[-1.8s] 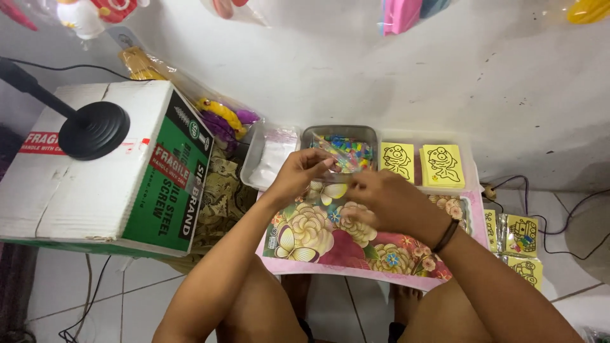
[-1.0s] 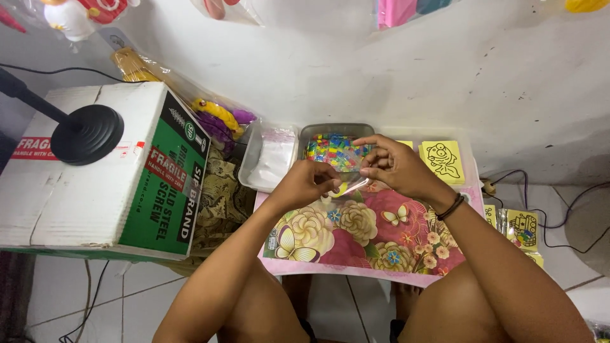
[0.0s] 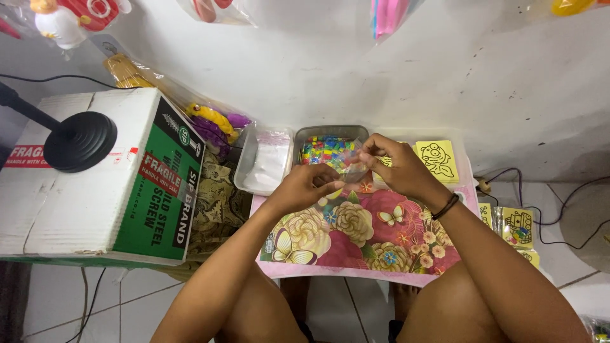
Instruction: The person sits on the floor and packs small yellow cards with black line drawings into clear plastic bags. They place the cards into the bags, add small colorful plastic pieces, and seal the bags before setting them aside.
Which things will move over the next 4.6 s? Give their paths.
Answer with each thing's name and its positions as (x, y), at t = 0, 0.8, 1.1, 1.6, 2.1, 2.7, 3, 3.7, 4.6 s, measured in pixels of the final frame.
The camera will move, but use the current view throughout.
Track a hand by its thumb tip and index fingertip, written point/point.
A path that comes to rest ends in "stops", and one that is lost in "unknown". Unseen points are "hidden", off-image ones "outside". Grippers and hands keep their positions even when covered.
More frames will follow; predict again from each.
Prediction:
clear plastic bag: (347, 179) (341, 189) (342, 188) (340, 187) (341, 186) (338, 184) (338, 185) (340, 188) (335, 168)
yellow card with fish drawing: (437, 160) (437, 160) (430, 160) (423, 161) (421, 160) (384, 139) (380, 138) (370, 145) (366, 132)
right hand: (363, 157)/(363, 158) (414, 169)/(411, 167) (418, 176)/(433, 152) (425, 168)/(431, 163) (431, 157)/(436, 155) (416, 143)/(396, 127) (402, 133)/(414, 101) (404, 130)/(403, 120) (405, 131)/(410, 121)

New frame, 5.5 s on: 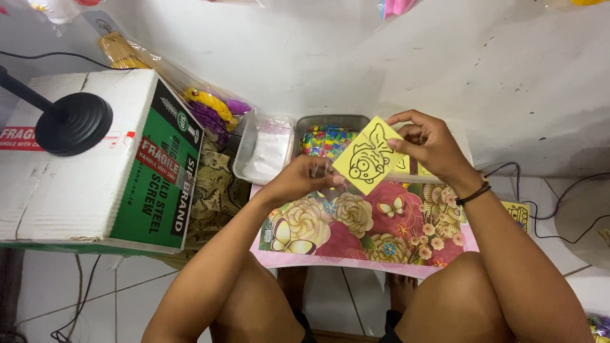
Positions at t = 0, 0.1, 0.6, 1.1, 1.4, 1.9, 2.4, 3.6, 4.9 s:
clear plastic bag: (347, 173) (347, 174) (355, 169) (350, 172) (343, 182) (344, 193) (343, 189) (321, 135) (316, 141)
yellow card with fish drawing: (369, 155) (368, 158) (356, 166) (348, 175) (339, 186) (340, 198) (338, 193) (305, 138) (303, 144)
left hand: (339, 180)/(337, 182) (340, 182)/(337, 185) (340, 181)/(342, 179) (339, 172)/(340, 169) (341, 171)/(341, 169) (346, 193)/(347, 185) (341, 178)/(342, 171) (295, 141)/(289, 126) (292, 145)/(289, 131)
right hand: (392, 143)/(388, 123) (388, 148)/(386, 128) (385, 134)/(373, 137) (377, 145)/(367, 148) (366, 162)/(361, 162) (363, 174)/(366, 144) (365, 169)/(356, 144) (351, 156)/(350, 150) (319, 162)/(313, 163)

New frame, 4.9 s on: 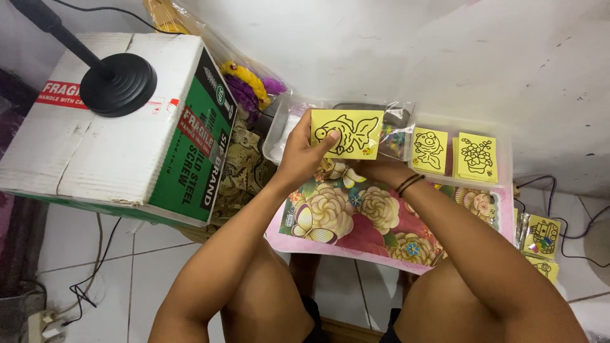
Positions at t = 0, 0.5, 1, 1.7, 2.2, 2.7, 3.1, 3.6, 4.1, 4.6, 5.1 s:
clear plastic bag: (361, 132) (363, 131) (387, 134) (407, 146) (404, 147) (385, 124) (372, 120) (377, 128) stops
yellow card with fish drawing: (347, 133) (351, 132) (368, 135) (391, 146) (387, 146) (370, 126) (357, 122) (361, 129) stops
left hand: (336, 133)/(333, 118) (342, 133)/(338, 117) (355, 135)/(351, 114) (378, 154)/(377, 130) (376, 154)/(372, 130) (360, 139)/(353, 117) (347, 132)/(338, 108) (350, 137)/(344, 110) stops
right hand: (352, 154)/(344, 154) (427, 124)/(428, 122) (453, 123)/(452, 120) (424, 159)/(423, 151) (415, 164)/(413, 155) (491, 98)/(418, 106) (403, 155)/(400, 151) (375, 166)/(372, 160) (375, 159)/(364, 149) (402, 138)/(400, 127) (437, 125)/(444, 97)

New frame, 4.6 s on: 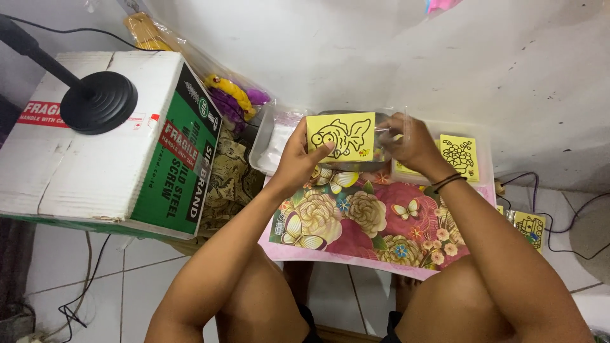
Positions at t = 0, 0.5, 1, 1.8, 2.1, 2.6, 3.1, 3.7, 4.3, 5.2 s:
clear plastic bag: (356, 136) (356, 135) (375, 146) (375, 162) (372, 160) (378, 162) (382, 165) (385, 167) (363, 116) (376, 166)
yellow card with fish drawing: (340, 137) (340, 136) (360, 148) (360, 163) (358, 161) (363, 164) (367, 166) (371, 169) (352, 127) (380, 169)
bunch of small colorful plastic pieces: hidden (392, 125) (396, 141) (373, 153) (370, 152) (362, 151) (357, 154) (356, 152) (325, 124) (361, 182)
left hand: (331, 145)/(326, 119) (330, 144)/(324, 120) (343, 155)/(341, 131) (355, 162)/(355, 151) (355, 160)/(354, 150) (352, 158)/(355, 155) (355, 162)/(360, 156) (350, 159)/(357, 165) (326, 125)/(340, 134) (353, 149)/(343, 122)
right hand: (382, 141)/(380, 130) (412, 127)/(416, 100) (398, 139)/(416, 98) (379, 158)/(388, 157) (383, 159)/(393, 163) (384, 150)/(385, 152) (376, 153)/(383, 152) (373, 157)/(379, 155) (412, 124)/(432, 82) (397, 153)/(394, 110)

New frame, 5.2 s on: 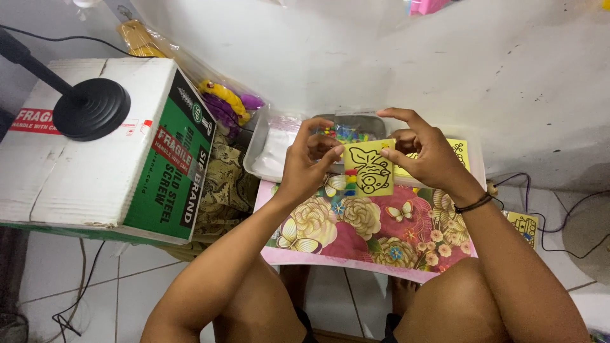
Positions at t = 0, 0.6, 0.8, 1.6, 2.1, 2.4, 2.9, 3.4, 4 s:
clear plastic bag: (365, 166) (364, 158) (361, 164) (358, 168) (362, 171) (364, 170) (370, 167) (500, 190) (522, 326)
yellow card with fish drawing: (369, 169) (368, 158) (365, 164) (361, 168) (364, 171) (366, 170) (372, 167) (503, 190) (525, 327)
bunch of small colorful plastic pieces: (351, 182) (353, 171) (347, 180) (342, 181) (345, 184) (348, 184) (356, 182) (480, 201) (506, 324)
left hand: (342, 150)/(332, 124) (341, 147)/(342, 141) (336, 144)/(337, 143) (338, 157)/(341, 147) (339, 162)/(342, 150) (339, 162)/(342, 152) (343, 163)/(343, 147) (341, 174)/(345, 156) (340, 189)/(346, 179)
right hand: (386, 153)/(381, 111) (386, 147)/(388, 151) (381, 147)/(392, 156) (392, 131)/(381, 128) (389, 149)/(382, 122) (389, 144)/(387, 130) (390, 151)/(383, 134) (525, 184)/(525, 165) (546, 333)/(548, 322)

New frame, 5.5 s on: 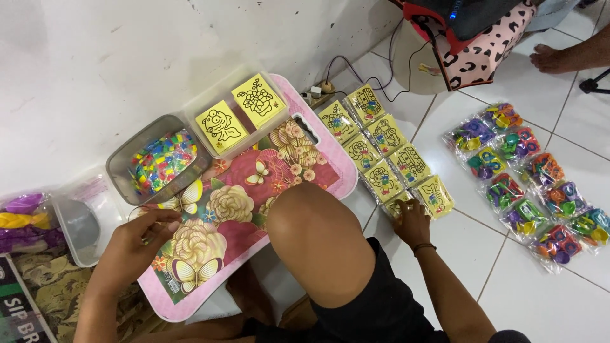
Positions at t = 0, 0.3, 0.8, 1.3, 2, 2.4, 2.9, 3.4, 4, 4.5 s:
clear plastic bag: hidden hidden hidden (86, 228) (126, 207) (79, 209) (140, 185) (148, 193) (163, 183) (167, 201)
left hand: (174, 230)/(177, 219) (173, 230)/(177, 218) (177, 253)/(181, 246) (191, 257)/(185, 259) (197, 250)/(191, 251) (179, 243)/(182, 230) (101, 187)/(146, 184) (135, 198)/(126, 166) (151, 192)/(146, 168) (151, 196)/(157, 193)
right hand: (398, 219)/(398, 202) (397, 214)/(403, 193) (267, 125)/(256, 97) (115, 213)/(108, 214) (136, 207)/(132, 208) (87, 206)/(90, 201) (179, 192)/(176, 197) (158, 179)/(152, 152) (180, 168)/(174, 166) (165, 154)/(163, 149)

